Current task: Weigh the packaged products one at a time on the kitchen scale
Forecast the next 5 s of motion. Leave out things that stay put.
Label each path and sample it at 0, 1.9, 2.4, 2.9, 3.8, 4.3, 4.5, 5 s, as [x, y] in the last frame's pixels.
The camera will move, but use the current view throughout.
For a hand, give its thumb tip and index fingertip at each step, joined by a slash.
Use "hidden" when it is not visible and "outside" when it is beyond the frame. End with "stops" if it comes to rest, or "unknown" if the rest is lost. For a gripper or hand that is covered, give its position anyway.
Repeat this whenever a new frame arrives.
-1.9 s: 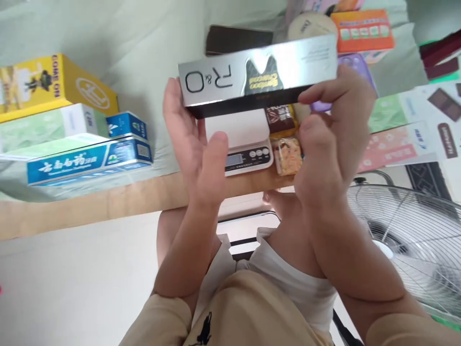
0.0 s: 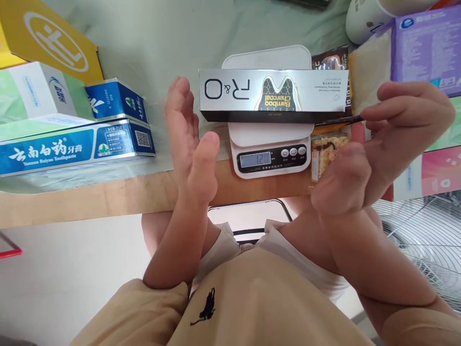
silver and black R&O toothpaste box: [274, 94] [48, 148] [57, 148] [38, 150] [45, 150] [40, 151] [51, 148] [59, 144]
left hand: [213, 168]/[176, 86] outside outside unknown
right hand: [351, 151]/[349, 114] [101, 201]/[102, 174] [115, 201]/[97, 169] [101, 199]/[97, 171] [95, 207]/[118, 179] [99, 204]/[119, 181] [99, 192]/[120, 174] [99, 195]/[119, 177]

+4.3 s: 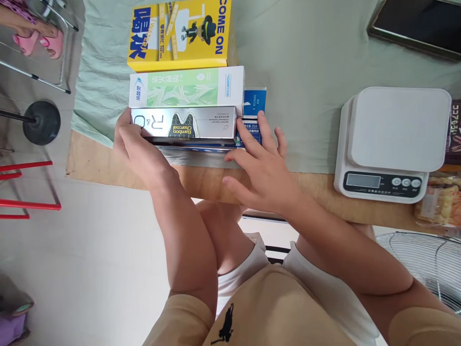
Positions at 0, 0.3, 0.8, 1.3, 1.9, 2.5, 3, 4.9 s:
pink and white toothpaste box: hidden hidden hidden outside outside outside outside [413, 118]
left hand: [143, 131]/[141, 131] [141, 132]/[138, 127] [122, 114]/[133, 127] unknown
right hand: [220, 178]/[228, 164] [225, 168]/[234, 158] [224, 171]/[234, 160] [331, 191]/[324, 187] outside unknown

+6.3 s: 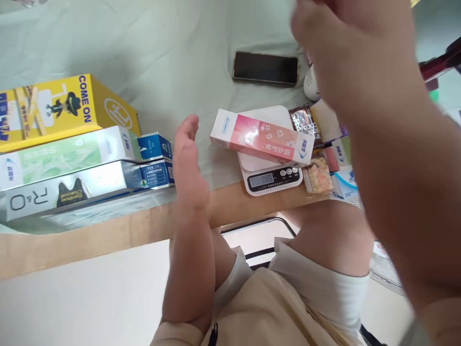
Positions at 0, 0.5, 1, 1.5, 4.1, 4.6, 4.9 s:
pink and white toothpaste box: [262, 137] [262, 137] [265, 139] [208, 129] hidden hidden [64, 141]
green and white toothpaste box: [386, 143] [386, 143] [386, 143] [386, 143] [410, 135] [433, 128] [332, 124]
left hand: [184, 139]/[194, 116] [201, 141]/[200, 121] [213, 144]/[213, 124] unknown
right hand: [301, 21]/[292, 40] [300, 157]/[310, 132] [310, 174]/[319, 146] [274, 221]/[276, 176] unknown

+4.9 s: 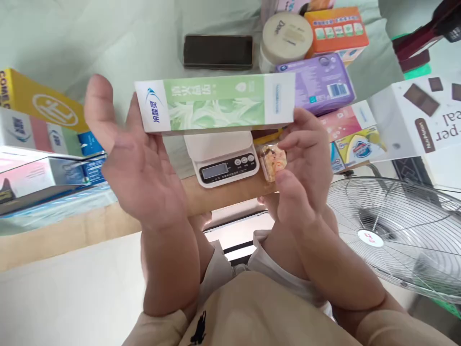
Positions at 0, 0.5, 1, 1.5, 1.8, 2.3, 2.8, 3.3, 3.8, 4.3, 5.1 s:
green and white toothpaste box: [215, 103] [186, 126] [191, 126] [191, 126] [191, 126] [198, 124] [77, 118] outside outside outside outside
left hand: [128, 132]/[113, 81] [121, 132]/[121, 96] [100, 141]/[77, 101] [123, 132]/[102, 98] [122, 128]/[118, 102] [134, 127]/[138, 109] outside unknown

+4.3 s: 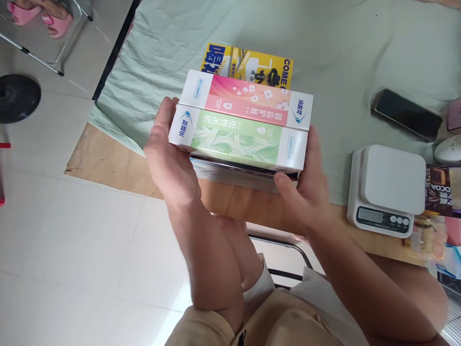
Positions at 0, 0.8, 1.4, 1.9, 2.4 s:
left hand: [153, 124]/[176, 101] [142, 122]/[175, 105] [131, 119]/[179, 108] [19, 202]/[62, 129] unknown
right hand: [274, 176]/[308, 123] [269, 178]/[289, 130] [270, 179]/[278, 138] [355, 221]/[408, 177] outside

